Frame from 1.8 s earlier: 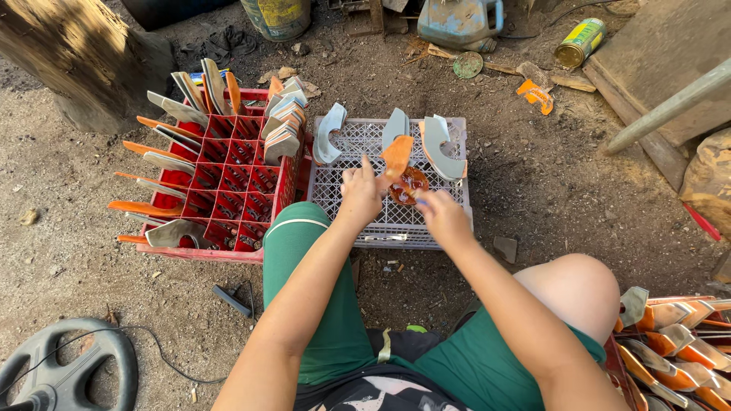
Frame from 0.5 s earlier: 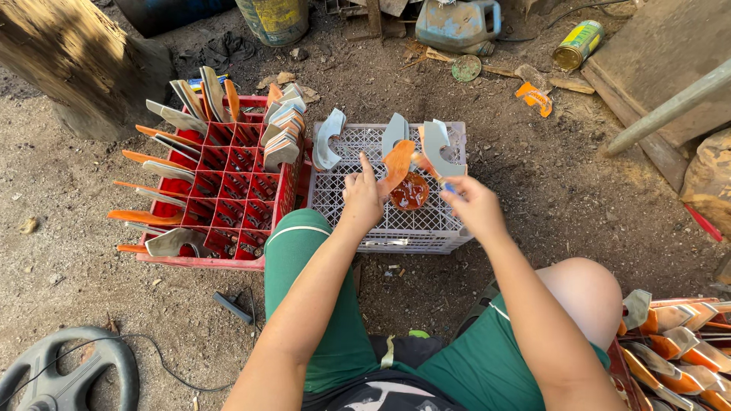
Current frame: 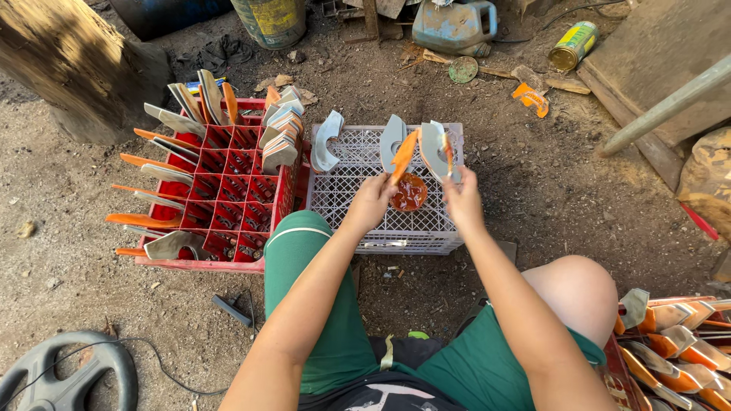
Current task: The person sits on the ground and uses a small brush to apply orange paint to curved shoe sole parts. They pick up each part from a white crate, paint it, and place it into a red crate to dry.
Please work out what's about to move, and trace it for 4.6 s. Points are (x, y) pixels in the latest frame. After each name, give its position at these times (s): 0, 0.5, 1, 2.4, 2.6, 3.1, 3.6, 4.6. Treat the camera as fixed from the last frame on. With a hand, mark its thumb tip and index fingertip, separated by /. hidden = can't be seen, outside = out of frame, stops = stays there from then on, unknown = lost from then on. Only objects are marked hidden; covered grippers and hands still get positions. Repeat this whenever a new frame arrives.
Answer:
orange curved sole part: (404, 155) (399, 154) (433, 188) (409, 169) (408, 171) (413, 181) (422, 188) (402, 168)
small blue and white brush: (449, 158) (445, 173) (466, 149) (429, 191) (426, 195) (442, 178) (442, 179) (419, 199)
left hand: (396, 190)/(390, 172) (400, 182)/(400, 176) (394, 204)/(414, 170) (379, 193)/(383, 183) (377, 194)/(381, 182) (379, 197)/(383, 188) (382, 199)/(389, 189) (382, 201)/(383, 183)
right hand: (445, 180)/(454, 175) (420, 190)/(420, 194) (459, 169)/(460, 186) (438, 196)/(442, 191) (435, 199)/(439, 197) (445, 191)/(447, 187) (450, 188)/(453, 183) (435, 203)/(438, 200)

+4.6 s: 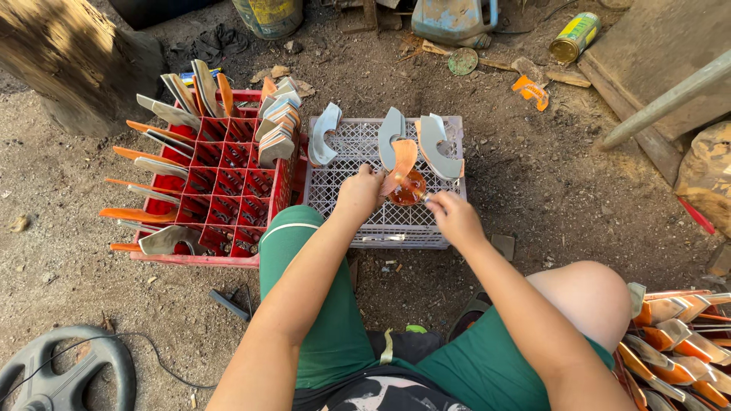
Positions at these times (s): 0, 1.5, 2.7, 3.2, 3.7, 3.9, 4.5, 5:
orange curved sole part: (401, 162) (397, 156) (394, 188) (396, 189) (391, 184) (383, 179) (391, 182) (395, 182)
small blue and white brush: (418, 194) (440, 173) (417, 185) (427, 175) (428, 167) (414, 187) (424, 183) (439, 162)
left hand: (381, 196)/(381, 177) (387, 193)/(383, 173) (384, 187)/(403, 188) (385, 190)/(403, 190) (380, 188)/(400, 187) (374, 187)/(393, 183) (380, 187)/(399, 186) (381, 188)/(402, 187)
right hand: (435, 198)/(438, 195) (448, 187)/(452, 184) (433, 192)/(435, 184) (430, 189)/(433, 184) (439, 187)/(442, 182) (428, 196)/(432, 194) (431, 184)/(436, 179) (442, 182)/(446, 178)

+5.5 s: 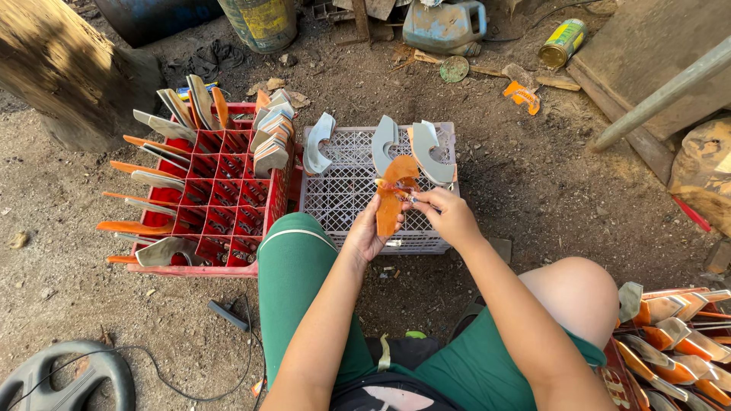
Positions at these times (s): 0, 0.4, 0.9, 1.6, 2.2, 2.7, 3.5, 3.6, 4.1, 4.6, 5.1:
orange curved sole part: (391, 192) (394, 193) (393, 198) (380, 188) (385, 189) (389, 193) (365, 192) (367, 195) (364, 196) (170, 193) (151, 251)
small blue and white brush: (401, 193) (425, 182) (413, 191) (428, 174) (448, 164) (435, 174) (407, 192) (406, 192) (410, 184) (416, 176) (416, 176)
left hand: (377, 193)/(399, 195) (379, 195)/(401, 197) (383, 197)/(401, 198) (367, 191)/(388, 190) (374, 193)/(394, 193) (376, 198)/(398, 196) (359, 201)/(375, 194) (360, 202)/(377, 195) (361, 204)/(372, 191) (175, 238)/(149, 199) (156, 238)/(177, 248)
right hand: (426, 198)/(428, 189) (432, 194)/(431, 186) (427, 198)/(428, 188) (444, 188)/(444, 180) (453, 182)/(454, 177) (448, 183)/(451, 180) (427, 189)/(419, 189) (423, 183)/(417, 186) (418, 172)/(418, 158) (365, 165)/(364, 161) (159, 277)/(146, 265)

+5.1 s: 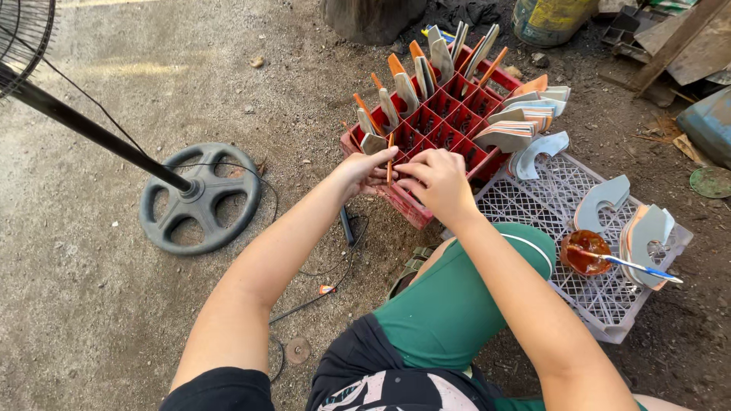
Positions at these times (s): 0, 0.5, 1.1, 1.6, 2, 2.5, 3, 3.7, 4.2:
gray-white curved sole part: (594, 202) (594, 202) (594, 202) (594, 202) (594, 202) (594, 202) (594, 202) (608, 198) (609, 208)
left hand: (396, 149)/(393, 165) (396, 140)/(390, 163) (373, 149)/(384, 162) (369, 203)/(370, 189) (378, 198)/(375, 179) (367, 199)/(360, 181) (426, 199)/(425, 171) (592, 263)/(588, 248) (589, 246)/(581, 228)
right hand: (399, 185)/(399, 170) (392, 172)/(397, 167) (392, 146)/(400, 144) (374, 147)/(379, 144) (379, 153)/(389, 149) (384, 154)/(389, 149) (456, 155)/(461, 150) (582, 213)/(606, 216) (624, 193)/(616, 198)

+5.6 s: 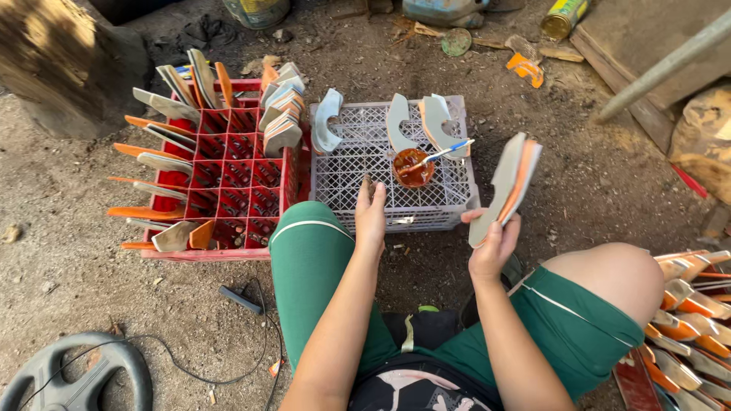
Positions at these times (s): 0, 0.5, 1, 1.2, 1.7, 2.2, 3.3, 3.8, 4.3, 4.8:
gray-white curved sole part: (503, 186) (501, 209) (402, 186) (377, 174) (301, 129) (333, 158) (431, 137) (461, 140) (469, 150) (445, 150)
pale orange curved sole part: (520, 183) (514, 206) (402, 185) (376, 173) (344, 157) (343, 195) (360, 160) stops
left hand: (380, 186)/(370, 179) (389, 187)/(382, 177) (396, 195)/(392, 194) (380, 186)/(370, 183) (323, 149)/(298, 128) (320, 143)/(321, 135) (433, 158)/(423, 116) (447, 194)/(442, 154) (440, 205)/(446, 159) (437, 192)/(430, 164)
right hand: (488, 222)/(484, 216) (486, 223)/(477, 220) (413, 211)/(410, 218) (396, 198)/(389, 207) (356, 168)/(356, 177) (353, 178)/(357, 172) (442, 113)/(424, 115) (492, 88)/(452, 100) (486, 93)/(468, 116) (462, 103)/(442, 123)

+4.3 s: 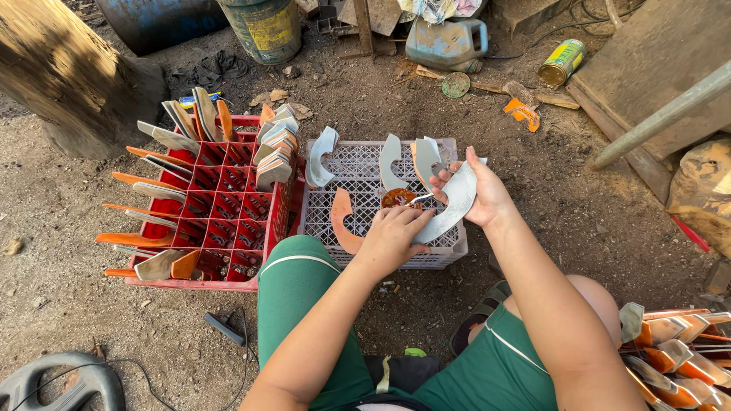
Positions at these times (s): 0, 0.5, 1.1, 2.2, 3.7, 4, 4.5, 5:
small blue and white brush: (421, 199) (421, 199) (414, 204) (415, 202) (432, 207) (436, 199) (438, 209) (437, 208)
gray-white curved sole part: (457, 201) (435, 199) (385, 182) (384, 186) (389, 180) (383, 180) (393, 180) (410, 208)
left hand: (426, 254)/(432, 210) (425, 240)/(418, 213) (387, 224)/(376, 200) (385, 226)/(374, 203) (373, 221)/(377, 190) (373, 221)/(372, 191) (373, 220)/(378, 189) (380, 242)/(391, 212)
right hand: (473, 149)/(456, 170) (452, 156)/(434, 173) (435, 194)/(431, 196) (436, 197)/(430, 198) (448, 220)/(442, 206) (448, 212)/(448, 202) (445, 219)/(449, 208) (443, 215)/(435, 199)

